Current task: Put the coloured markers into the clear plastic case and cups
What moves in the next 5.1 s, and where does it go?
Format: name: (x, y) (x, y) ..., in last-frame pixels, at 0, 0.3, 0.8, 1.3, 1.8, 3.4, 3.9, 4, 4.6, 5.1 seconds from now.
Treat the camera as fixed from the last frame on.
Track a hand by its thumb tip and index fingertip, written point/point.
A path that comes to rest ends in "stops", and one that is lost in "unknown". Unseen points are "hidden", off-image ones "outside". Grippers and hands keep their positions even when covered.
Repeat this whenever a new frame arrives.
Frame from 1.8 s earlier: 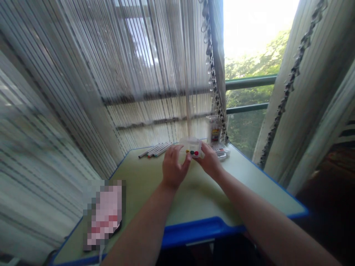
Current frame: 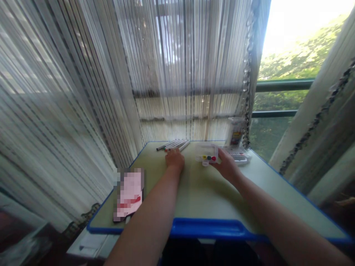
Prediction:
clear plastic marker case: (209, 154) (210, 155) (209, 154) (209, 154) (210, 153) (211, 149) (212, 150) (211, 149) (215, 147) (214, 149)
white marker with turquoise cap: (184, 146) (183, 149) (182, 142) (186, 142) (186, 142) (174, 138) (188, 138) (188, 138) (193, 141) (199, 146)
left hand: (181, 154)/(177, 151) (180, 156)/(180, 155) (183, 144)/(183, 140) (190, 142)/(186, 142) (191, 142)/(184, 143) (179, 138)/(177, 136) (191, 141)/(189, 132) (191, 141)/(189, 134) (194, 143)/(190, 142) (199, 149)/(195, 145)

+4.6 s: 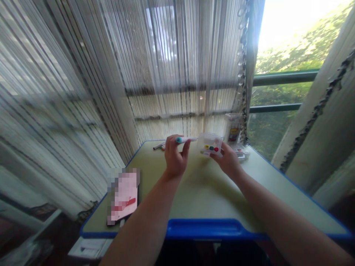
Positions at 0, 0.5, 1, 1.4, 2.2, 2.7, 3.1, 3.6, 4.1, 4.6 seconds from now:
clear plastic marker case: (211, 144) (211, 146) (208, 146) (208, 147) (208, 145) (208, 145) (208, 144) (208, 145) (207, 146) (205, 148)
white marker with turquoise cap: (186, 140) (190, 145) (197, 145) (199, 147) (201, 146) (200, 146) (199, 145) (200, 145) (199, 147) (196, 150)
left hand: (188, 142)/(184, 140) (192, 147)/(189, 144) (200, 150)/(199, 146) (202, 151)/(200, 147) (201, 150)/(201, 143) (198, 150)/(201, 146) (199, 150)/(200, 145) (201, 148)/(200, 144) (184, 144)/(184, 140) (178, 152)/(173, 148)

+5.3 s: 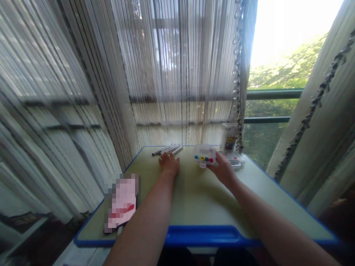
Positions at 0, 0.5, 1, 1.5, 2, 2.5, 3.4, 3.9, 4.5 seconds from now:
white marker with black cap: (176, 151) (183, 156) (184, 142) (192, 149) (192, 141) (202, 145) (202, 144) (205, 143) (203, 148)
left hand: (178, 158)/(170, 152) (178, 160)/(175, 159) (180, 147)/(180, 152) (187, 156)/(183, 151) (185, 150)/(185, 148) (190, 149)/(188, 144) (191, 155)/(193, 150) (193, 149)/(192, 140) (194, 149)/(193, 144)

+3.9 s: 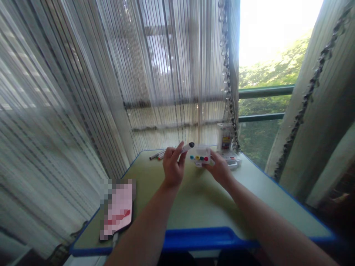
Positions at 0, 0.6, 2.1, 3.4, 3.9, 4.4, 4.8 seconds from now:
white marker with black cap: (187, 147) (185, 152) (207, 161) (203, 158) stops
left hand: (185, 152)/(184, 143) (187, 152)/(185, 146) (204, 166)/(204, 160) (204, 162)/(204, 157) (202, 162)/(204, 156) (190, 155)/(190, 150) (170, 158)/(172, 151)

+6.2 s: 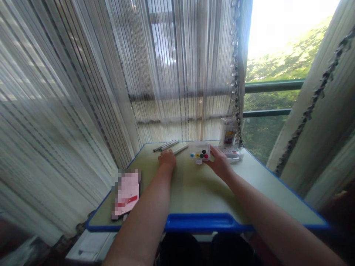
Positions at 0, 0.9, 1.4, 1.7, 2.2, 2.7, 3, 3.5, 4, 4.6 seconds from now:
white marker with orange cap: (180, 150) (170, 137) (177, 136) (179, 137) (179, 136) (184, 134) (186, 138) (187, 136) (175, 144) (172, 162)
left hand: (171, 154)/(171, 154) (173, 140)/(172, 134) (177, 138)/(177, 131) (184, 139)/(181, 133) (184, 139)/(182, 133) (188, 141)/(184, 134) (189, 142)/(186, 137) (186, 137)/(185, 129) (172, 129)/(177, 128) (183, 151)/(190, 154)

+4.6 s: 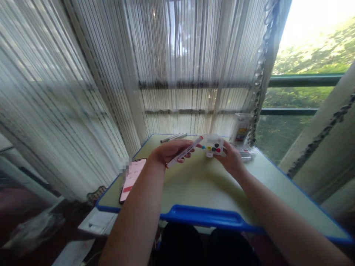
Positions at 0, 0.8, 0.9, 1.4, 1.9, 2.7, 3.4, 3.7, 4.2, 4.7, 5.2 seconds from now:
white marker with orange cap: (185, 151) (192, 130) (193, 130) (206, 137) (206, 141) (209, 147) (210, 146) (211, 145) (210, 146) stops
left hand: (193, 143)/(200, 146) (191, 135)/(189, 128) (194, 136)/(192, 129) (211, 142)/(202, 139) (213, 145)/(205, 141) (210, 152)/(212, 145) (211, 149)/(212, 142) (210, 149)/(214, 143) (211, 147)/(213, 145) (210, 148)/(214, 139) (211, 147)/(212, 145)

